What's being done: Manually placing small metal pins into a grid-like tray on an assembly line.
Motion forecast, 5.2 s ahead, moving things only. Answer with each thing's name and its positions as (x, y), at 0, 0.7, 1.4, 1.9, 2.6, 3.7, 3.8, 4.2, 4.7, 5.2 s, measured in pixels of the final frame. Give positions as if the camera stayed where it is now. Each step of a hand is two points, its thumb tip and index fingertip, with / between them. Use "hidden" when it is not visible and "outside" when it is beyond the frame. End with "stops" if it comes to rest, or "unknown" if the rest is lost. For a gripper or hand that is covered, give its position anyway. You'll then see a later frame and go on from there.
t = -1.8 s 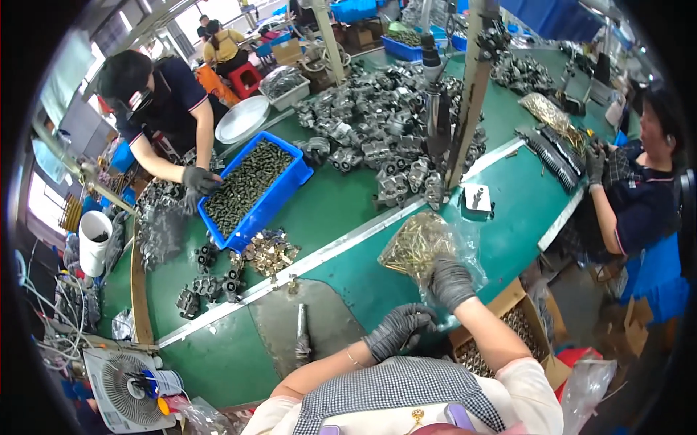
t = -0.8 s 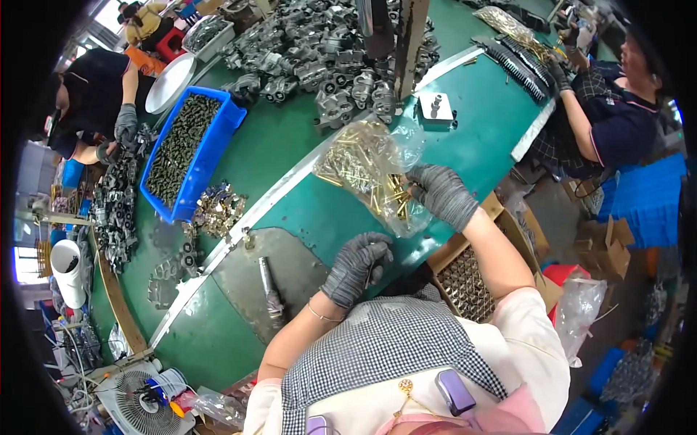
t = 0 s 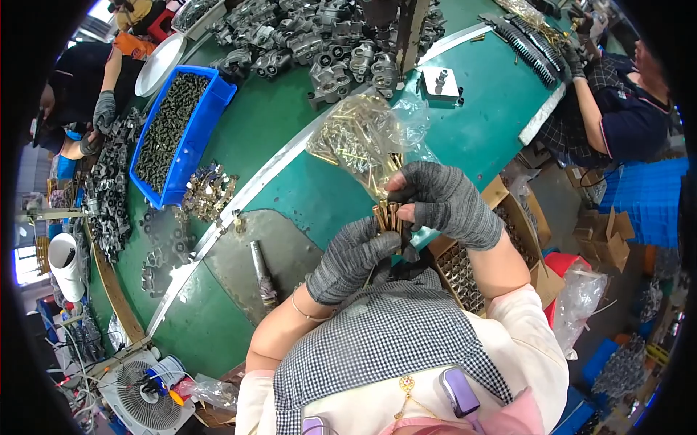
bunch of brass pins: (387, 219) (369, 214) (385, 224) (389, 226) (398, 240) (399, 235) (399, 235) (400, 234) (399, 236) (394, 244)
left hand: (400, 234)/(408, 236) (376, 220)/(393, 222) (398, 241)/(399, 249) (398, 240)/(408, 243) (406, 258)/(415, 247) (406, 257)/(415, 241) (407, 258)/(415, 241) (407, 257)/(413, 239) (406, 260)/(409, 249) (371, 217)/(409, 234)
right hand: (401, 214)/(391, 183) (407, 235)/(398, 206) (400, 234)/(391, 202) (478, 115)/(480, 106) (415, 202)/(404, 185) (414, 211)/(403, 186) (414, 214)/(405, 188) (412, 220)/(403, 199) (407, 226)/(398, 208) (405, 225)/(393, 212)

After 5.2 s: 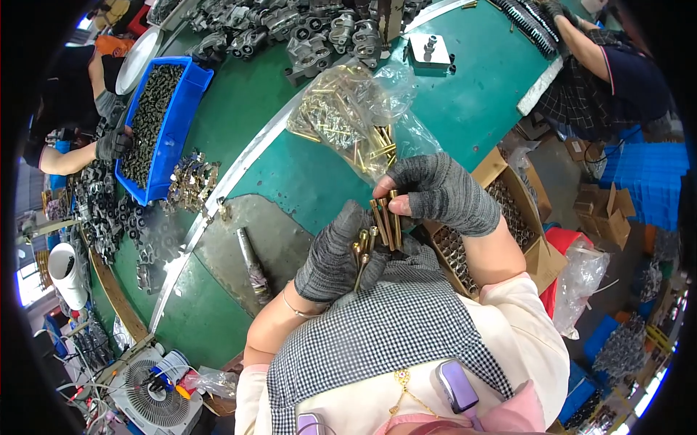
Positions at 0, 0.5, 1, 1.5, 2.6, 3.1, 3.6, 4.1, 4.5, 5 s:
bunch of brass pins: (381, 226) (382, 228) (363, 241) (307, 243) (299, 252) (309, 251) (301, 252) (300, 254) (291, 261) (298, 258)
left hand: (354, 198)/(398, 214) (367, 203)/(396, 215) (361, 244)/(381, 232) (291, 226)/(303, 215) (269, 231)/(285, 199) (333, 242)/(310, 204) (266, 229)/(281, 204) (262, 229)/(285, 206) (247, 227)/(261, 206) (258, 229)/(271, 209)
right hand: (392, 205)/(379, 192) (385, 212)/(373, 198) (368, 221)/(356, 214) (341, 214)/(336, 196) (317, 263)/(270, 228) (319, 272)/(261, 240) (316, 269)/(259, 238) (315, 273)/(256, 243) (319, 275)/(259, 244) (324, 270)/(260, 234)

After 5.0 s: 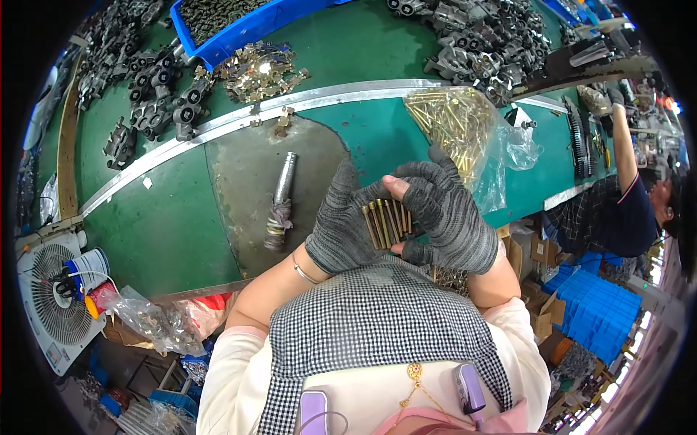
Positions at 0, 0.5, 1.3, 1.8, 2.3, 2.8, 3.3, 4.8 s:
left hand: (335, 167)/(393, 162) (349, 168)/(400, 161) (345, 164)/(404, 164) (338, 159)/(407, 163) (345, 163)/(409, 172) (337, 160)/(415, 163) (337, 160)/(416, 171) (340, 161)/(402, 162)
right hand: (400, 246)/(383, 178) (398, 247)/(384, 179) (390, 255)/(373, 186) (403, 252)/(388, 183) (400, 253)/(388, 184) (405, 242)/(402, 171) (407, 237)/(401, 178) (382, 257)/(363, 194)

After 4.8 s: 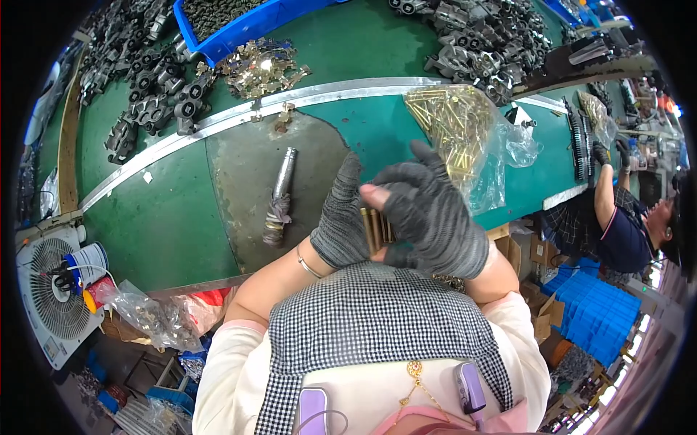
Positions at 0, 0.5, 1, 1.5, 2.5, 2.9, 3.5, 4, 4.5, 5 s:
bunch of brass pins: (377, 228) (371, 220) (373, 220) (375, 216) hidden hidden (318, 268) (230, 278) (235, 269) (263, 270)
small clear plastic bag: hidden hidden hidden hidden (506, 344) (518, 349) (458, 152) (216, 154) (207, 188) (207, 188)
left hand: (340, 156)/(402, 157) (339, 153)/(416, 155) (355, 165)/(408, 165) (351, 144)/(425, 154) unknown
right hand: (381, 253)/(362, 188) (405, 232)/(402, 161) (401, 244)/(395, 176) (501, 227)/(526, 190) (484, 345)/(483, 348) (513, 368)/(513, 366) (496, 207)/(505, 194) (221, 114)/(203, 114) (264, 289)/(243, 273) (286, 284)/(241, 247)

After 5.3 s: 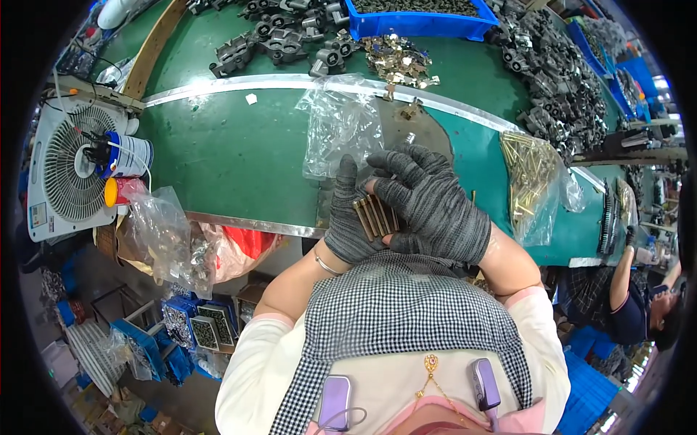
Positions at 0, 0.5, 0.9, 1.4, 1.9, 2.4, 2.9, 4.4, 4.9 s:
left hand: (336, 159)/(397, 159) (347, 159)/(399, 151) (338, 164)/(387, 153) (345, 161)/(400, 145) (360, 171)/(404, 155) (405, 207)/(401, 159) (346, 165)/(392, 150) (334, 166)/(382, 149) (341, 168)/(384, 156)
right hand: (393, 235)/(371, 180) (400, 233)/(383, 175) (396, 238)/(377, 185) (407, 228)/(392, 174) (405, 227)/(395, 174) (411, 230)/(395, 173) (408, 238)/(390, 185) (394, 247)/(379, 187) (391, 243)/(379, 185)

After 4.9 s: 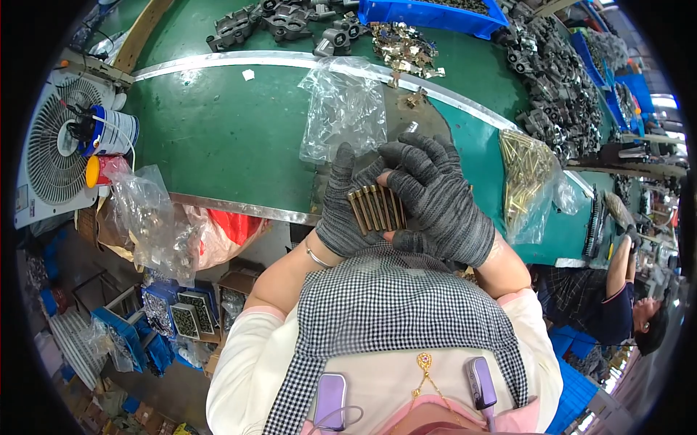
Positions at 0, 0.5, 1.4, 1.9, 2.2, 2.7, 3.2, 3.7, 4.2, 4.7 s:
bunch of brass pins: (377, 208) (375, 205) (373, 204) (376, 204) (360, 185) (341, 206) (352, 180) (322, 164) (279, 143) (336, 152)
small clear plastic bag: (343, 110) (343, 110) (343, 110) (343, 110) (343, 110) (343, 110) (342, 106) (242, 102) (283, 124) (326, 155)
left hand: (342, 152)/(388, 143) (338, 151)/(389, 140) (344, 150)/(394, 145) (345, 148)/(394, 145) (319, 140)/(379, 113) (324, 172)/(359, 147) (322, 148)/(314, 140) (265, 129)/(260, 128) (250, 99)/(254, 97) (456, 180)/(463, 191)
right hand: (393, 233)/(384, 172) (396, 235)/(383, 171) (385, 228)/(377, 172) (391, 227)/(377, 171) (377, 231)/(378, 177) (359, 207)/(358, 181) (354, 184)/(360, 184) (268, 109)/(266, 93) (430, 210)/(427, 198) (511, 209)/(517, 200)

